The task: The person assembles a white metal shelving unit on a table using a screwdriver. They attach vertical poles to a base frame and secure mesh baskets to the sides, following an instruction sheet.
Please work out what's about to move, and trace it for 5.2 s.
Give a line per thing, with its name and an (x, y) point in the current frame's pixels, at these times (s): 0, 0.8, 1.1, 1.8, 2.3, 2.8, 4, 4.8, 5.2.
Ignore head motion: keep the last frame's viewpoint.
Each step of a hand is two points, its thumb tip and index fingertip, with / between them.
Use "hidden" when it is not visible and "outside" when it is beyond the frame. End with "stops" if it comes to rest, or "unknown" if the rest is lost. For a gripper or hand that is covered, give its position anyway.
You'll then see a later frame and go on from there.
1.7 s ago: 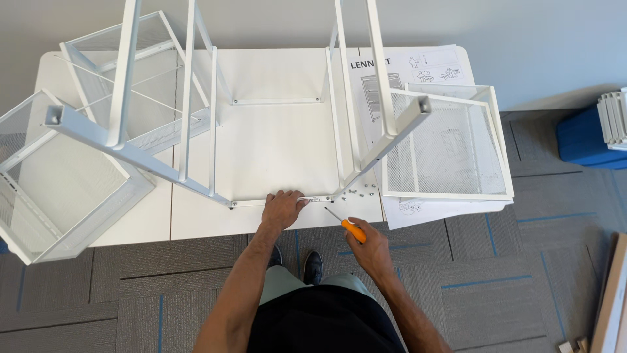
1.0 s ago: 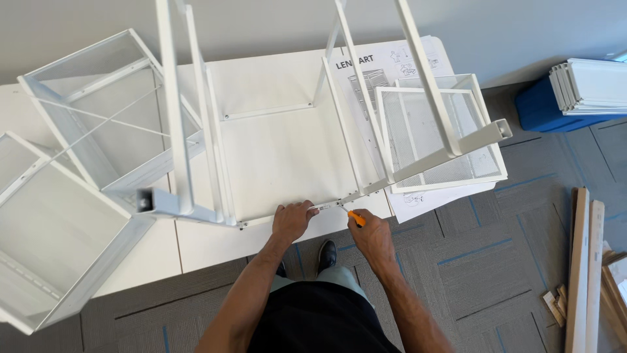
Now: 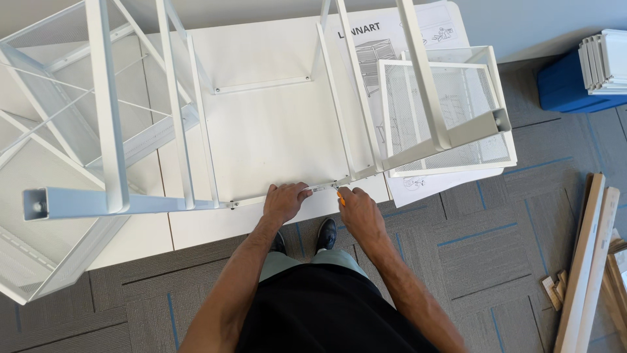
right hand: (342, 201)/(342, 198) (336, 195)/(350, 191) (356, 197)/(352, 188) (339, 193)/(348, 185) (358, 202)/(343, 201) (330, 197)/(346, 188) (338, 193)/(342, 187) (339, 202)/(341, 188) (352, 201)/(339, 192)

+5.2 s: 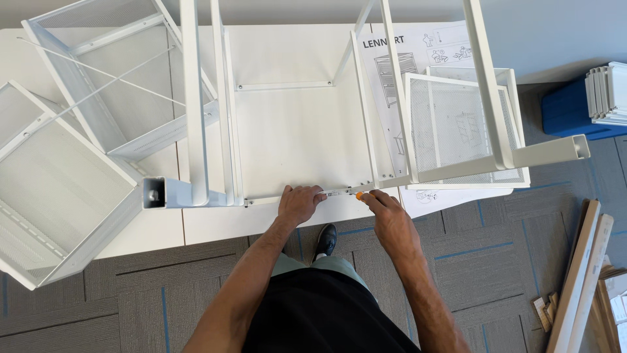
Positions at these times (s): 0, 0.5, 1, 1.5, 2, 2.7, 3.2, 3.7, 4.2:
right hand: (373, 208)/(360, 198) (362, 206)/(361, 197) (361, 206)/(371, 198) (366, 212)/(364, 197) (361, 205)/(362, 200) (363, 213)/(368, 203) (361, 212)/(357, 197) (361, 207)/(361, 198) (373, 214)/(359, 210)

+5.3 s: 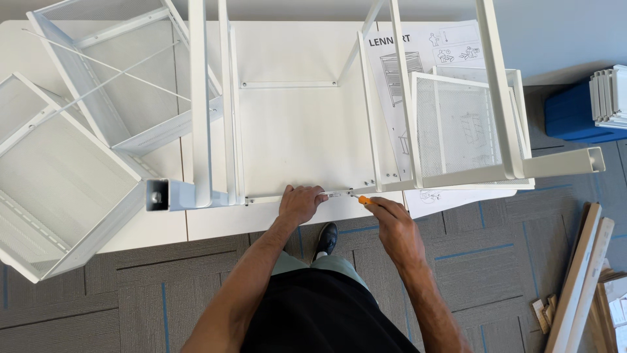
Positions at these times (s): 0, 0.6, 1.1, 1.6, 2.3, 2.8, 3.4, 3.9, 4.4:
orange-handled screwdriver: (364, 200) (370, 201) (292, 206) (265, 195) (257, 197) (260, 197) (263, 200) (251, 203) (252, 202)
left hand: (326, 196)/(321, 193) (326, 197)/(322, 193) (238, 216)/(232, 201) (253, 202)/(253, 193) (255, 200)/(254, 192) (253, 200)/(254, 195) (256, 200)/(255, 195) (253, 201)/(254, 193) (250, 203)/(253, 194)
right hand: (376, 213)/(366, 206) (375, 210)/(382, 198) (302, 208)/(304, 194) (271, 200)/(276, 188) (258, 203)/(268, 201) (264, 198)/(269, 191) (267, 204)/(272, 196) (246, 209)/(261, 205) (256, 207)/(259, 196)

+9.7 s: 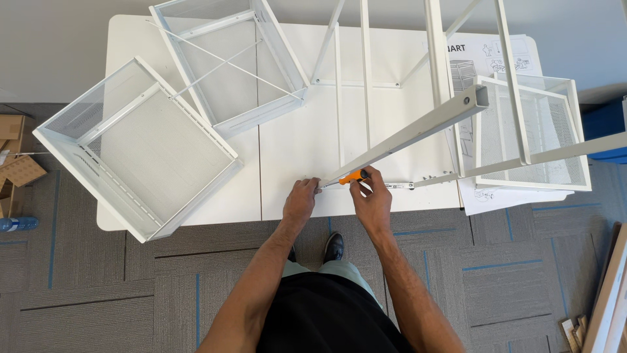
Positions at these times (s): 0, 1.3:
orange-handled screwdriver: (347, 178) (452, 216)
left hand: (319, 189)/(319, 182) (320, 212)/(314, 212)
right hand: (354, 183)/(361, 168) (470, 223)/(469, 221)

